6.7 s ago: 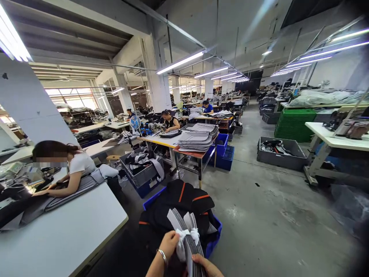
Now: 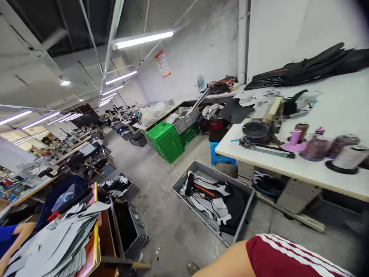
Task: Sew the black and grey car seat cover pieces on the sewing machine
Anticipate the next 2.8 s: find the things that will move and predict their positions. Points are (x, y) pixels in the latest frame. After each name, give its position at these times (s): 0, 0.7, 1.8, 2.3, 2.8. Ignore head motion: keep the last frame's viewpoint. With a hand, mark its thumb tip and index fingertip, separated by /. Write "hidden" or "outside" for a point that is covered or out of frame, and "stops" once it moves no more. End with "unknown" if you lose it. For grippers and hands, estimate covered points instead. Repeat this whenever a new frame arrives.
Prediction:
tied bundle of orange and grey fabric pieces: hidden (141, 180) hidden (166, 119) (170, 113)
right hand: outside (136, 171)/(139, 170) (158, 138)/(158, 139) (173, 131)/(173, 131) (187, 127)/(186, 128)

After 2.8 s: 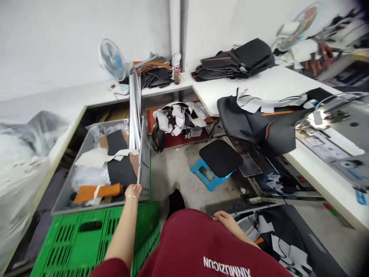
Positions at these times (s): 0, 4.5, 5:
black and grey car seat cover with orange trim: (261, 125) (302, 108) (260, 113)
left hand: (131, 182)/(133, 182) (291, 129)/(286, 129) unknown

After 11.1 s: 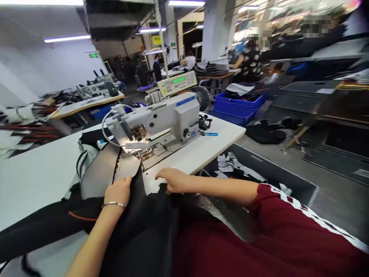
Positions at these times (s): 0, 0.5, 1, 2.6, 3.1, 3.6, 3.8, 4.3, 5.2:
black and grey car seat cover with orange trim: (124, 219) (113, 220) (120, 209) (124, 199) (117, 204) (124, 196) (124, 198) (124, 198) (126, 194)
left hand: (124, 185)/(131, 180) (125, 185)/(136, 172) (132, 181)/(142, 169) (134, 174)/(141, 165) (140, 167)/(139, 167) (133, 175)/(138, 167) (135, 173)/(140, 167) (138, 170)/(140, 168) (138, 171)/(141, 168)
right hand: (160, 188)/(155, 184) (147, 186)/(143, 187) (153, 186)/(153, 189) (149, 180)/(150, 184) unknown

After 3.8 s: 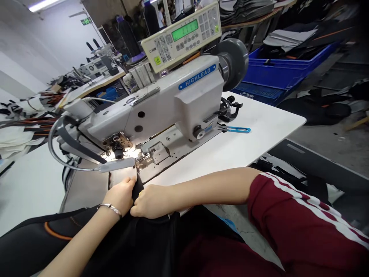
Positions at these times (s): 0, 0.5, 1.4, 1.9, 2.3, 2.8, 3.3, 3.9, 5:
black and grey car seat cover with orange trim: (107, 239) (108, 236) (111, 228) (110, 224) (107, 224) (111, 239) (115, 230) (115, 221) (100, 224)
left hand: (125, 192)/(135, 179) (130, 187)/(136, 180) (130, 188)/(136, 179) (123, 190)/(128, 191) (125, 189)/(129, 191) (131, 191)/(138, 180) (132, 185)/(138, 175) (133, 176)/(138, 169) (134, 217)/(141, 212)
right hand: (141, 210)/(143, 213) (142, 207)/(144, 210) (141, 202)/(145, 206) (137, 198)/(135, 193) (135, 198)/(133, 192) (143, 199)/(145, 201) (144, 197)/(147, 199) (145, 188)/(145, 191) (155, 175)/(153, 173)

